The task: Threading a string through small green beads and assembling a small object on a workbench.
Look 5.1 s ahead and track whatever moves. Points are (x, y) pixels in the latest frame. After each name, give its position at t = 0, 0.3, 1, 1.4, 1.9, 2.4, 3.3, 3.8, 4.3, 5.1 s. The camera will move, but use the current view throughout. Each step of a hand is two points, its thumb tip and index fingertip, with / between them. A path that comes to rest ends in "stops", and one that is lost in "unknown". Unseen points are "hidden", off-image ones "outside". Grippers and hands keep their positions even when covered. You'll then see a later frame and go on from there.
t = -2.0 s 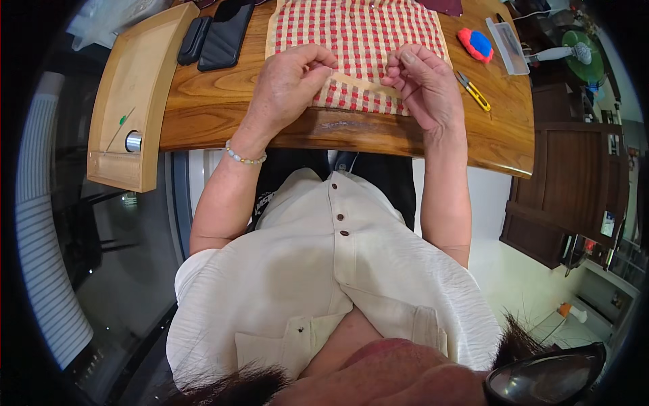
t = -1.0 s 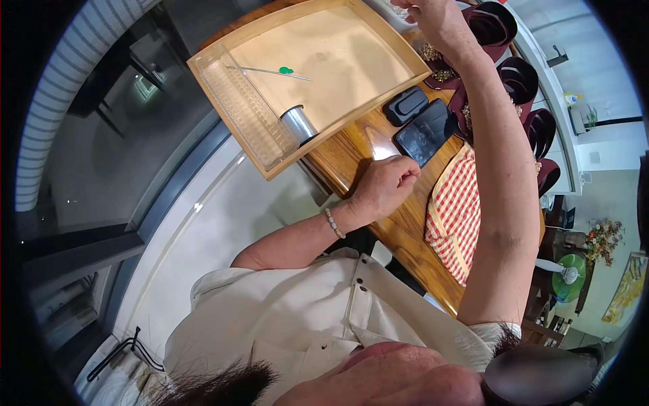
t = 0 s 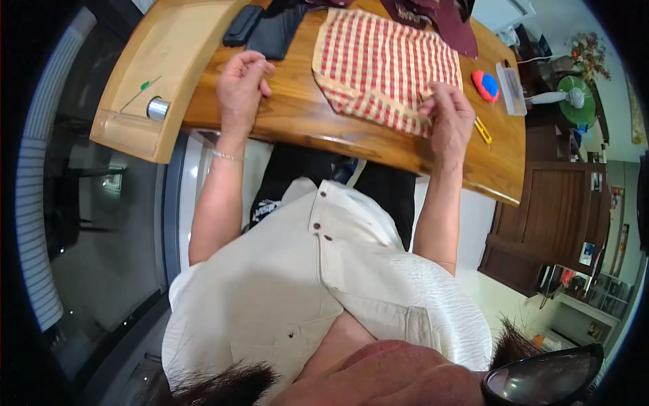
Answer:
spool of silver thread: (157, 109) (157, 109) (157, 109) (157, 109) (157, 109) (157, 109) (157, 109) (157, 109) (157, 109) (165, 87)
red and cream checkered cloth: (385, 69) (393, 82) (390, 82) (387, 71) (393, 75) (401, 67) stops
sewing needle: (268, 67) (266, 67) (261, 66) (259, 66) (268, 60) (288, 67) (497, 85) hidden hidden hidden
left hand: (262, 62)/(265, 58) (259, 53)/(263, 55) (265, 46)/(269, 51) (256, 50)/(258, 49) (267, 47)/(268, 45) (280, 48)/(282, 45) (498, 79)/(495, 77) (463, 74)/(458, 60) (141, 117)/(138, 111) (156, 84)/(159, 77)
right hand: (439, 86)/(430, 86) (460, 105)/(453, 104) (443, 100)/(436, 97) (436, 100)/(427, 100) (442, 105)/(437, 102) (505, 100)/(511, 96) (514, 100)/(514, 96) (513, 97)/(510, 92) (460, 33)/(452, 28) (279, 96)/(278, 94)

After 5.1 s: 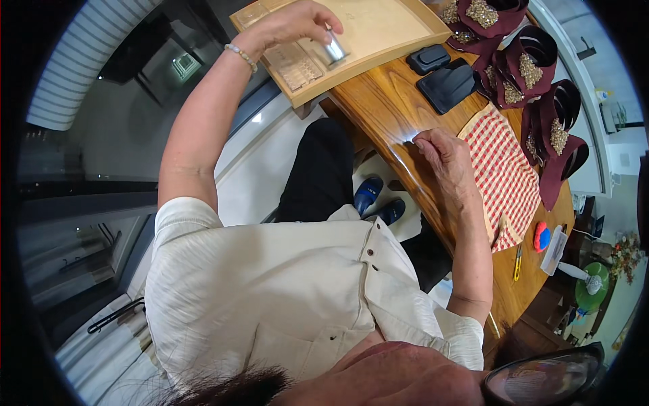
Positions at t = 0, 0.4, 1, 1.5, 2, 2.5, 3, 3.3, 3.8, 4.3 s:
spool of silver thread: (333, 47) (354, 9) (412, 28) (410, 26) (420, 43) (425, 63) (429, 93) (423, 82) (344, 39) (352, 51)
thin silver thread strand: hidden hidden hidden hidden (417, 69) (431, 84) (468, 94) (479, 106) (405, 75) (446, 97)
left hand: (329, 38)/(335, 33) outside (383, 10)/(394, 7) (382, 16)/(389, 19) (387, 31)/(393, 36) (391, 52)/(400, 56) (408, 83)/(413, 66) (397, 70)/(408, 60) (340, 28)/(347, 16) (348, 45)/(353, 20)
right hand: (421, 143)/(419, 139) (438, 109)/(442, 78) (394, 60)/(393, 28) (448, 79)/(434, 77) (442, 80)/(424, 75) (449, 89)/(438, 89) (485, 97)/(469, 96) (531, 121)/(522, 117) (450, 103)/(439, 105) (518, 133)/(508, 130)

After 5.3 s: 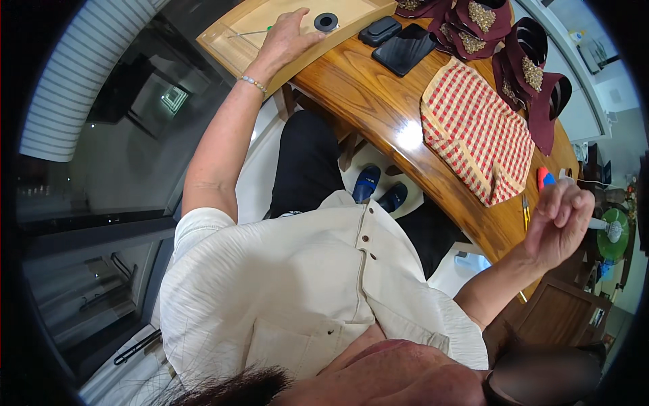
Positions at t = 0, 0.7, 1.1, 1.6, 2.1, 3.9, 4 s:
thin silver thread strand: (446, 86) (464, 100) (527, 112) (512, 77) (480, 55) (485, 171) (482, 172)
left hand: (322, 35)/(306, 11) (363, 35)/(361, 11) outside outside outside (474, 146)/(478, 146) (473, 147)/(476, 146)
right hand: (586, 211)/(575, 203) (580, 237)/(567, 227) (597, 238)/(590, 232) (576, 296)/(570, 299) (533, 341)/(531, 340) (498, 190)/(484, 171) (495, 188)/(480, 171)

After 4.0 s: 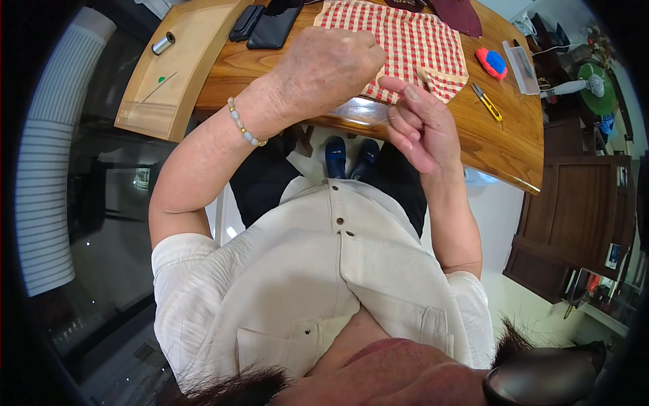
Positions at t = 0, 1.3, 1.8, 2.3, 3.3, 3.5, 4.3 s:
spool of silver thread: (163, 44) (163, 44) (163, 44) (163, 44) hidden hidden (205, 25)
thin silver thread strand: (387, 81) hidden hidden (337, 84) (301, 53) (354, 69) hidden
left hand: (361, 64)/(363, 61) (234, 50)/(234, 47) (240, 48)/(239, 44) (247, 67)/(248, 61) (220, 46)/(219, 42) (222, 43)/(221, 40) (208, 37)/(209, 32)
right hand: (412, 90)/(385, 82) (513, 150)/(511, 160) (534, 198)/(531, 205) (496, 140)/(487, 146) (440, 95)/(440, 116) (557, 157)/(550, 172) (618, 253)/(617, 245)

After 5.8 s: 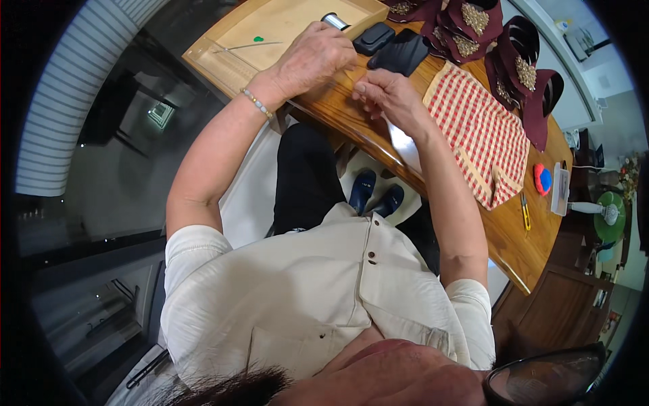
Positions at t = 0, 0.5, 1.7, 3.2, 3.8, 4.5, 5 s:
thin silver thread strand: (352, 78) (435, 108) (438, 200) (405, 104) (443, 194) (450, 213) (442, 214)
left hand: (347, 66)/(347, 63) (343, 48)/(343, 44) (335, 55)/(332, 48) (324, 62)/(335, 42) (320, 64)/(326, 49) (316, 61)/(320, 48) (330, 68)/(313, 55)
right hand: (358, 86)/(360, 98) (533, 225)/(523, 231) (515, 361)/(513, 359) (482, 165)/(480, 180) (556, 325)/(549, 327) (527, 352)/(522, 348) (537, 348)/(534, 347)

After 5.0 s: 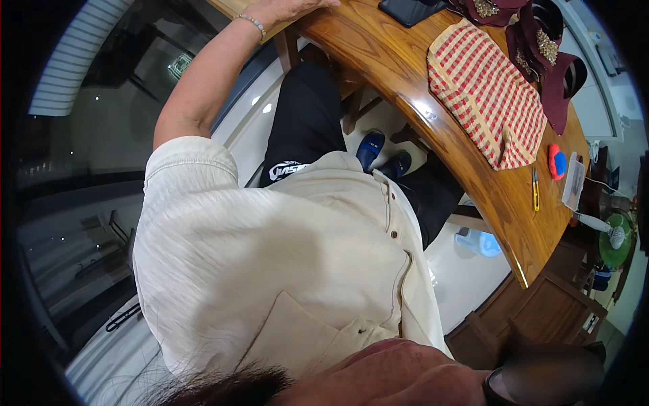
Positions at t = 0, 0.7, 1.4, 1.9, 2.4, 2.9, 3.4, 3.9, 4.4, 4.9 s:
thin silver thread strand: (446, 188) (334, 10) (409, 48) (448, 159) (451, 200) (439, 187) (315, 36) (307, 41) (308, 47) (309, 47)
left hand: (338, 4)/outside (329, 11)/(323, 4) (323, 4)/outside (320, 6)/outside (326, 42)/(326, 24) (313, 27)/(331, 25) (303, 30)/(310, 29) (310, 63)/(318, 63) (313, 77)/(319, 79) (307, 73)/(317, 70)
right hand: (522, 353)/(519, 351) (350, 8)/(344, 10) (493, 119)/(490, 130) (540, 304)/(534, 309) (526, 334)/(520, 336) (506, 335)/(501, 337) (500, 322)/(495, 323) (420, 79)/(411, 80) (324, 60)/(315, 70) (328, 58)/(320, 68)

